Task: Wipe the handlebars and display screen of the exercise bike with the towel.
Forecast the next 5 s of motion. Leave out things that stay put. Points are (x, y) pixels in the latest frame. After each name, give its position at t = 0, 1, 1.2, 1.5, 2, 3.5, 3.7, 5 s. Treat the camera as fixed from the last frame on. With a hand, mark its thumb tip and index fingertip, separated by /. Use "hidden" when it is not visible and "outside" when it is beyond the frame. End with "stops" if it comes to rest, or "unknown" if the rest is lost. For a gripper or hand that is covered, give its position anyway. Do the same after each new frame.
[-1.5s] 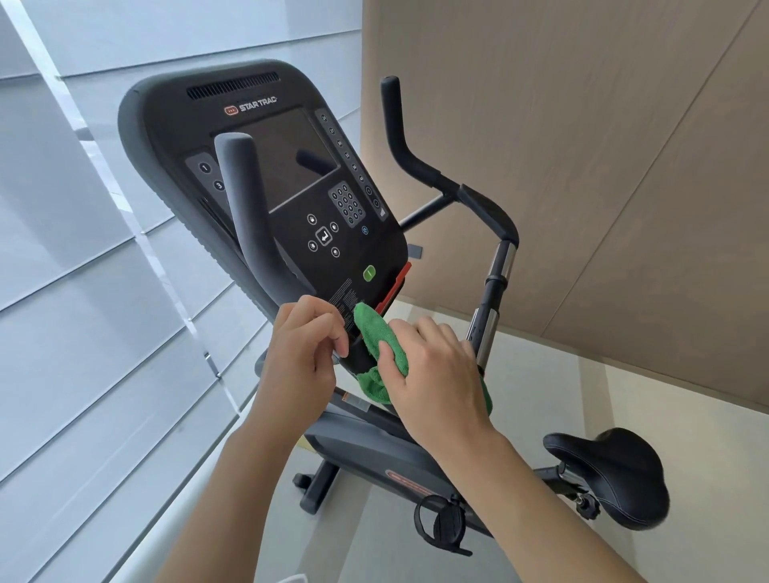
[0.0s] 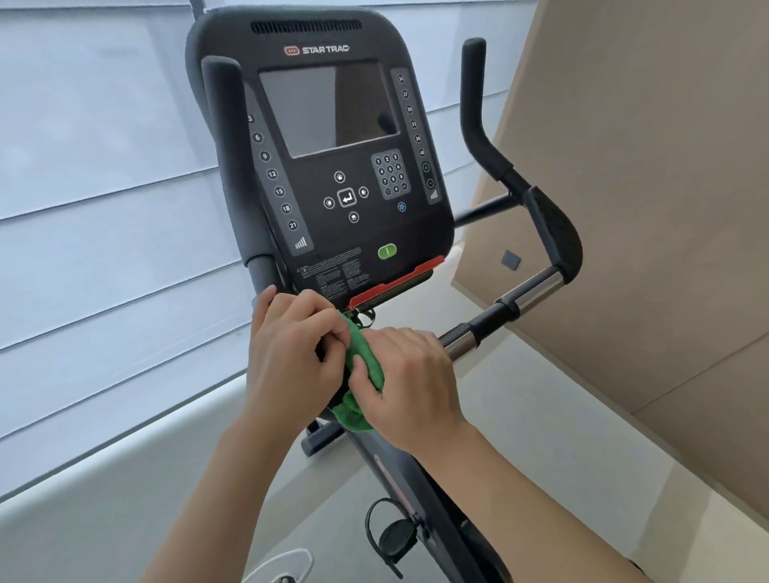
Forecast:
green towel: (358, 373) (479, 318) (483, 310) (511, 293) (456, 335) (509, 301) (553, 287) (527, 293)
left hand: (322, 336)/(337, 347) (362, 340)/(378, 359) (362, 341)/(377, 366) stops
right hand: (360, 356)/(361, 353) (485, 305)/(483, 303) (490, 295)/(494, 304) (515, 274)/(524, 291) (460, 320)/(457, 319) (524, 316)/(488, 282) (571, 272)/(524, 251) (529, 285)/(541, 283)

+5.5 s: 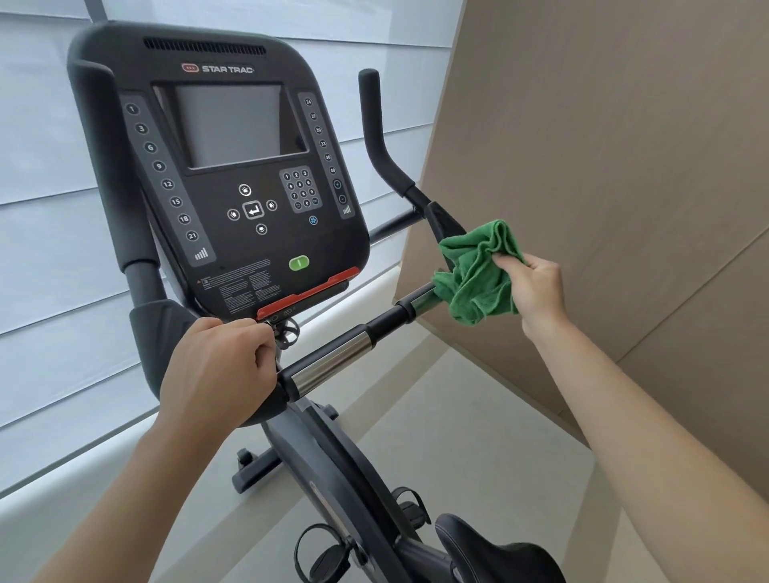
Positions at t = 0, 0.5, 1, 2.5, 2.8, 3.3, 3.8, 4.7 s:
green towel: (477, 274) (479, 276) (434, 302) (398, 340) (438, 301) (359, 351) (317, 378) (296, 410)
left hand: (252, 343)/(263, 362) (253, 341)/(259, 364) (250, 344)/(259, 364) (249, 342)/(257, 364) (250, 343)/(256, 362) (250, 344)/(261, 364) (233, 340)/(250, 349) (245, 345)/(255, 364)
right hand: (492, 259)/(487, 262) (502, 231)/(501, 250) (425, 291)/(411, 259) (387, 333)/(384, 319) (433, 301)/(432, 289) (357, 354)/(353, 338) (290, 403)/(284, 384) (299, 391)/(288, 377)

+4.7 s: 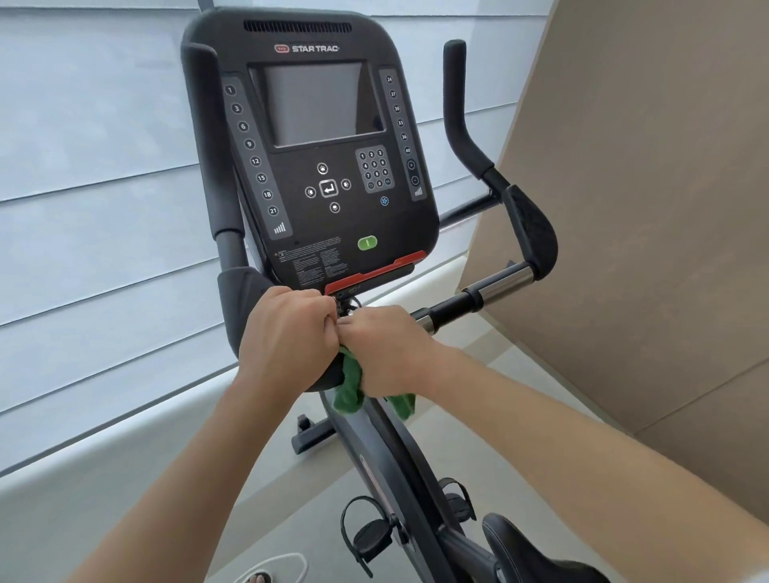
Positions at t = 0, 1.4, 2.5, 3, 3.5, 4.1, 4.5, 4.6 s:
green towel: (354, 385) (428, 328) (370, 334) outside outside outside outside outside
left hand: (312, 316)/(321, 336) (316, 314)/(322, 335) (312, 370)/(328, 338) outside outside outside outside outside
right hand: (359, 367)/(349, 352) (429, 344)/(439, 323) (371, 365)/(354, 349) outside outside outside outside outside

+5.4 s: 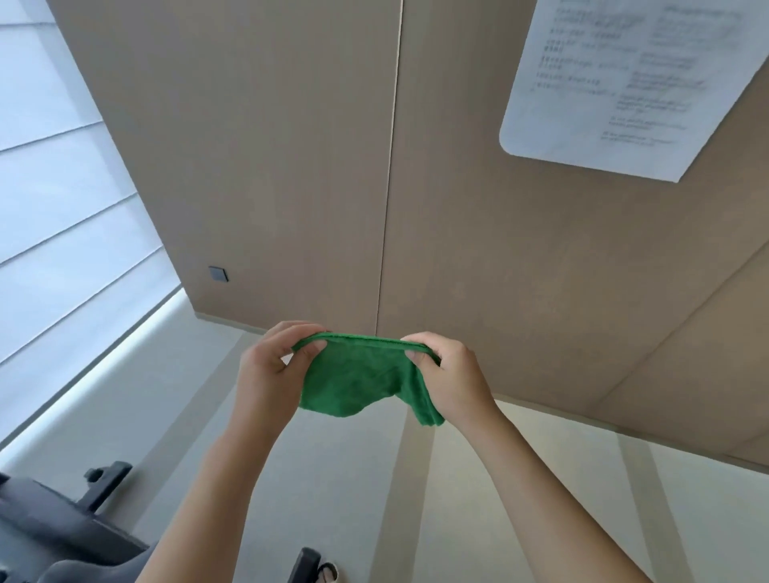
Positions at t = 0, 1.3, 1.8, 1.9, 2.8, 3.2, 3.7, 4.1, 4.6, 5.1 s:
green towel: (363, 376) (173, 232) (130, 191) (120, 185) outside outside outside outside outside outside
left hand: (317, 343)/(333, 338) (119, 218)/(126, 214) (99, 184)/(107, 182) (93, 175)/(98, 177) outside outside outside outside outside outside
right hand: (414, 351)/(401, 349) (188, 202)/(190, 209) (152, 205)/(114, 174) (135, 202)/(99, 165) outside outside outside outside outside outside

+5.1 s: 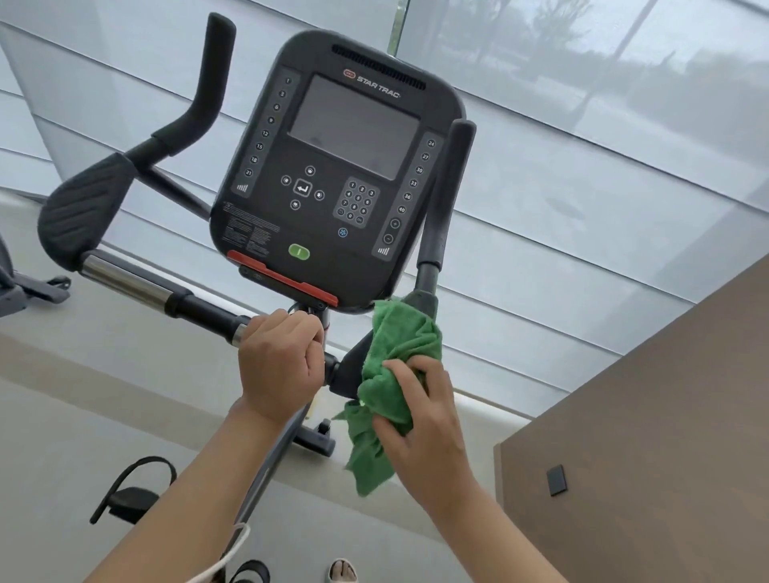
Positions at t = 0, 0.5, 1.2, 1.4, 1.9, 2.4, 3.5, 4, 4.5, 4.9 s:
green towel: (389, 379) (392, 354) (393, 355) (398, 360) (414, 343) (377, 400) (388, 360) (350, 355) (371, 370) (367, 353)
right hand: (381, 411)/(389, 365) (403, 301)/(409, 285) (401, 309)/(413, 280) (402, 362)/(414, 329) (428, 285)/(431, 273) (366, 430)/(370, 391) (385, 309)/(383, 306) (365, 378)/(346, 351) (383, 382)/(373, 326) (372, 401)/(347, 330)

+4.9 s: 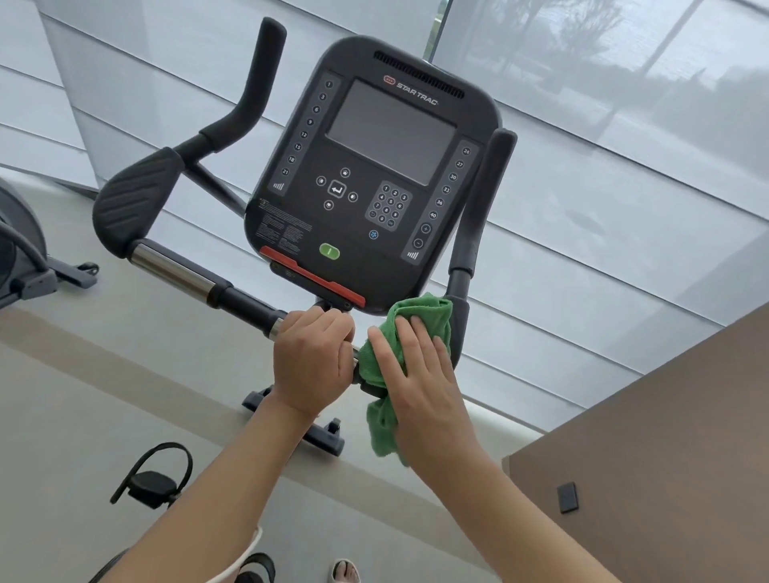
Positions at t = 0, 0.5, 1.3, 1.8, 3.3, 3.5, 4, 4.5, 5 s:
green towel: (399, 355) (391, 429) (404, 360) (445, 332) (407, 326) (396, 351) (389, 319) (383, 348) (482, 301)
left hand: (335, 332)/(341, 342) (335, 336)/(340, 345) (335, 332)/(341, 343) (335, 324)/(341, 344) (333, 330)/(347, 338) (326, 325)/(341, 334) (324, 326)/(338, 339) (326, 323)/(342, 323) (393, 303)/(417, 299)
right hand: (401, 403)/(381, 330) (389, 401)/(382, 356) (394, 398)/(395, 340) (449, 346)/(454, 303) (387, 357)/(384, 335) (373, 390)/(370, 351) (388, 322)/(408, 325) (372, 370)/(385, 356) (500, 292)/(505, 285)

